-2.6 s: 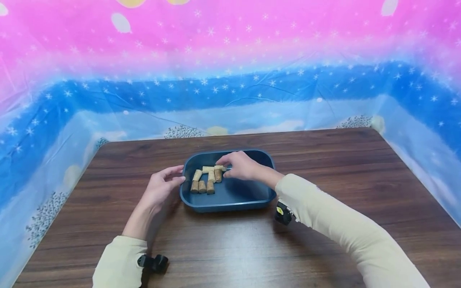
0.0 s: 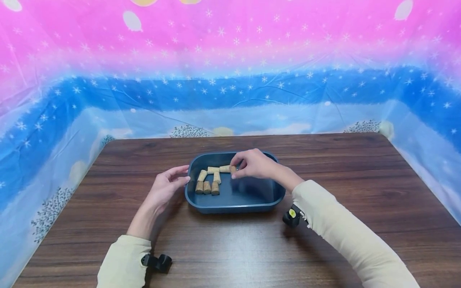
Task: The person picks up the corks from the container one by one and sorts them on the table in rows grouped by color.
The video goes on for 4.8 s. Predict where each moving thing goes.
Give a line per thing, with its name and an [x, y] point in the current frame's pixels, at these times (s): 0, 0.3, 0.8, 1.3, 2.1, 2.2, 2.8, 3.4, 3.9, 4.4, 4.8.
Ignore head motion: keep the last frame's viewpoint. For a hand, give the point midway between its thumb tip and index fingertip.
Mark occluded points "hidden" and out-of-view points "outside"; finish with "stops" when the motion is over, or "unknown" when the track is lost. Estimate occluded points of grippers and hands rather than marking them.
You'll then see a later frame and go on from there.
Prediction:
brown cork: [233, 170] [240, 159] [254, 149] [275, 141] [286, 161] stops
right hand: [227, 170] [234, 159] [248, 149] [268, 141] [279, 157] [279, 158] [279, 158] [279, 158] [284, 146] [267, 139] [243, 149]

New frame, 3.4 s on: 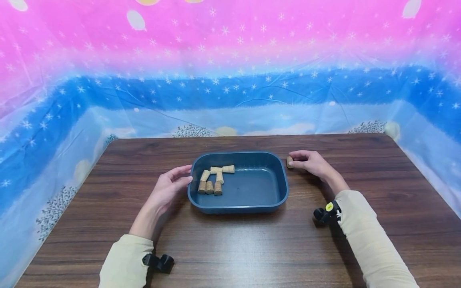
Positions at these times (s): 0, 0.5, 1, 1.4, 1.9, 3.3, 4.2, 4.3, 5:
brown cork: [218, 189] [218, 189] [218, 189] [218, 189] [218, 189] [218, 192] [217, 190] [218, 190] [226, 172]
right hand: [282, 158] [287, 147] [270, 140] [246, 149] [224, 169] [213, 188] [213, 189] [213, 188] [222, 172]

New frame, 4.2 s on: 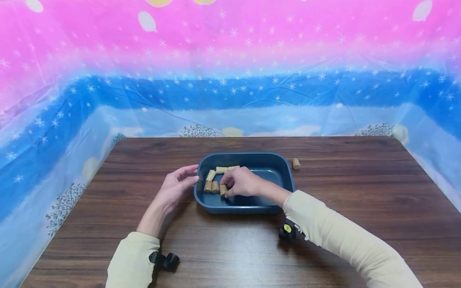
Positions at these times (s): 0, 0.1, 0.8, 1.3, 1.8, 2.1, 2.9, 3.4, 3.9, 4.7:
brown cork: [223, 190] [223, 190] [232, 172] [246, 164] [260, 157] [273, 150] [303, 153] [308, 162] stops
right hand: [219, 189] [219, 188] [229, 172] [241, 162] [255, 156] [268, 149] [296, 152] [301, 159] stops

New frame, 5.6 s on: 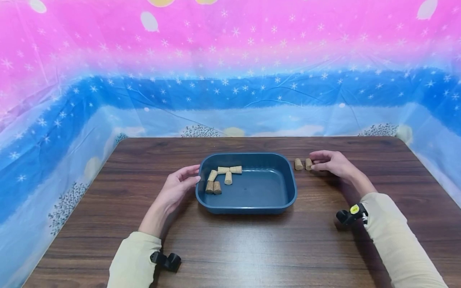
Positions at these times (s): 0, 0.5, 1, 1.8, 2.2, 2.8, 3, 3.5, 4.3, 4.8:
brown cork: [218, 187] [218, 187] [218, 187] [218, 187] [218, 187] [218, 187] [218, 187] [216, 188] [219, 185] [225, 167]
right hand: [303, 160] [303, 147] [282, 145] [245, 161] [231, 167] [214, 182] [214, 182] [212, 184] [215, 181] [223, 165]

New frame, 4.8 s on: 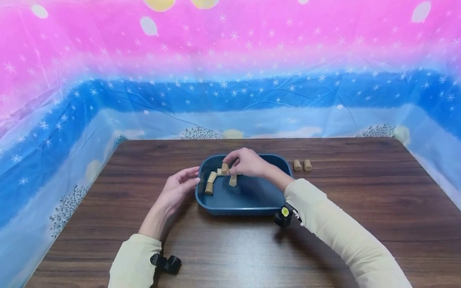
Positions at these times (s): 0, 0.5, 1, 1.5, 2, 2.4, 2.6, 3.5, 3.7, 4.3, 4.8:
brown cork: [225, 169] [241, 155] [261, 149] [284, 149] [302, 152] [312, 155] [314, 157] [322, 165] stops
right hand: [222, 166] [236, 153] [257, 148] [278, 148] [295, 150] [304, 153] [307, 153] [314, 162] stops

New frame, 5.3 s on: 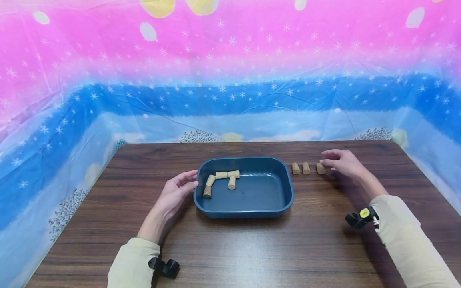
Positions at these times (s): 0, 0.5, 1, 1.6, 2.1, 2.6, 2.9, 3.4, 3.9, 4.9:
brown cork: [207, 192] [207, 192] [207, 192] [207, 192] [207, 192] [207, 192] [207, 192] [207, 193] [207, 190] [227, 168]
right hand: [312, 157] [290, 151] [263, 157] [230, 168] [211, 180] [206, 186] [204, 190] [203, 191] [204, 189] [225, 166]

